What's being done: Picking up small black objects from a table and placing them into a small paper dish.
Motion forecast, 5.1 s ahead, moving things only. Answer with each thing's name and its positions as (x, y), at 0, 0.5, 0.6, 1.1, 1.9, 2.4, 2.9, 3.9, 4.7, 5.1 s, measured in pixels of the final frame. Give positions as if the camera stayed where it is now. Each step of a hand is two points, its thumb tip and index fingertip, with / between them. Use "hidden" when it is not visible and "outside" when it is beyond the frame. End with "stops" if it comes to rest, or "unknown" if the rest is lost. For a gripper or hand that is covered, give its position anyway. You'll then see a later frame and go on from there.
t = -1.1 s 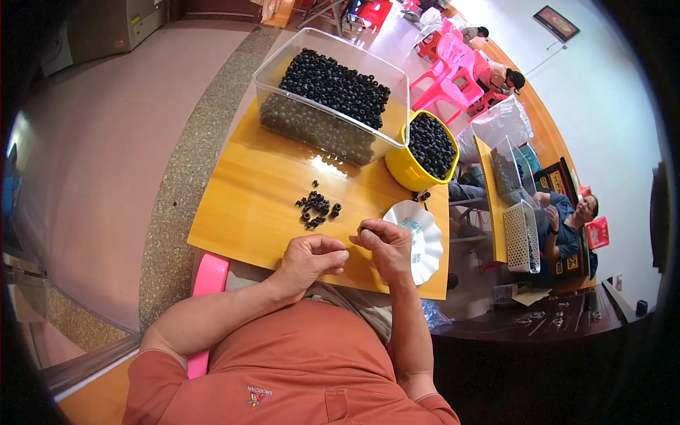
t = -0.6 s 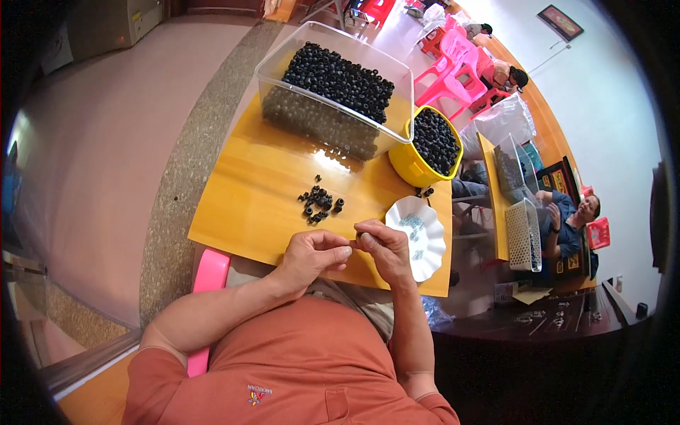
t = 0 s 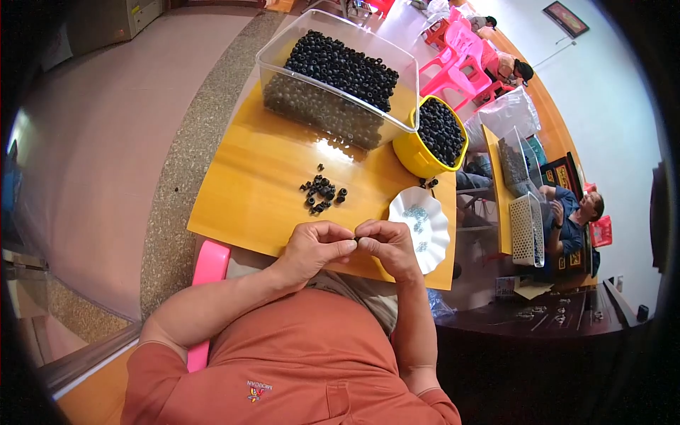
small black plastic cap: (357, 239) (358, 241) (358, 241) (354, 242) (356, 248) (354, 239) (349, 236) (352, 235) (351, 234) (411, 192)
left hand: (351, 244)/(354, 238) (353, 245)/(355, 241) (353, 245)/(355, 241) (351, 246)/(348, 240) (353, 252)/(351, 247) (347, 237)/(344, 228) (342, 231)/(339, 223) (343, 230)/(342, 223) (343, 231)/(341, 227) (343, 233)/(341, 230)
right hand: (360, 245)/(359, 238) (361, 244)/(360, 240) (362, 244)/(360, 240) (359, 244)/(352, 238) (360, 251)/(356, 245) (347, 248)/(348, 225) (342, 245)/(344, 223) (343, 242)/(351, 223) (345, 241)/(352, 226) (406, 199)/(413, 183)

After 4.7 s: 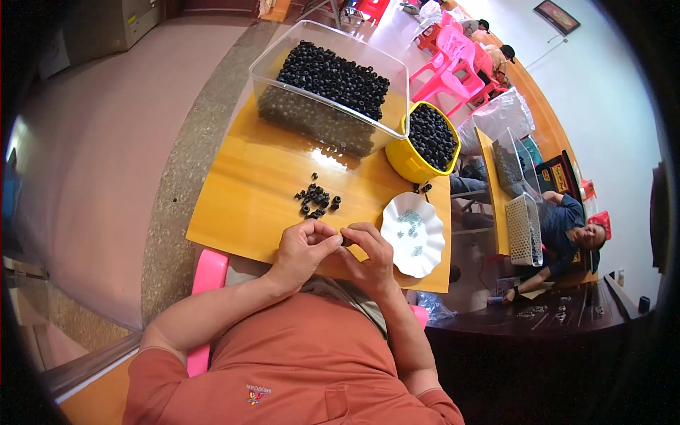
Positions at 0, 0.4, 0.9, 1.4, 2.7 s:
small black plastic cap: (345, 240) (403, 197) hidden hidden hidden
left hand: (337, 238)/(336, 233) (338, 240)/(336, 237) (341, 246)/(340, 245) (345, 253)/(343, 250) (351, 267)/(349, 265)
right hand: (340, 247)/(346, 233) (399, 205)/(405, 188) (445, 145)/(453, 135) (413, 201)/(416, 193) (338, 215)/(340, 201)

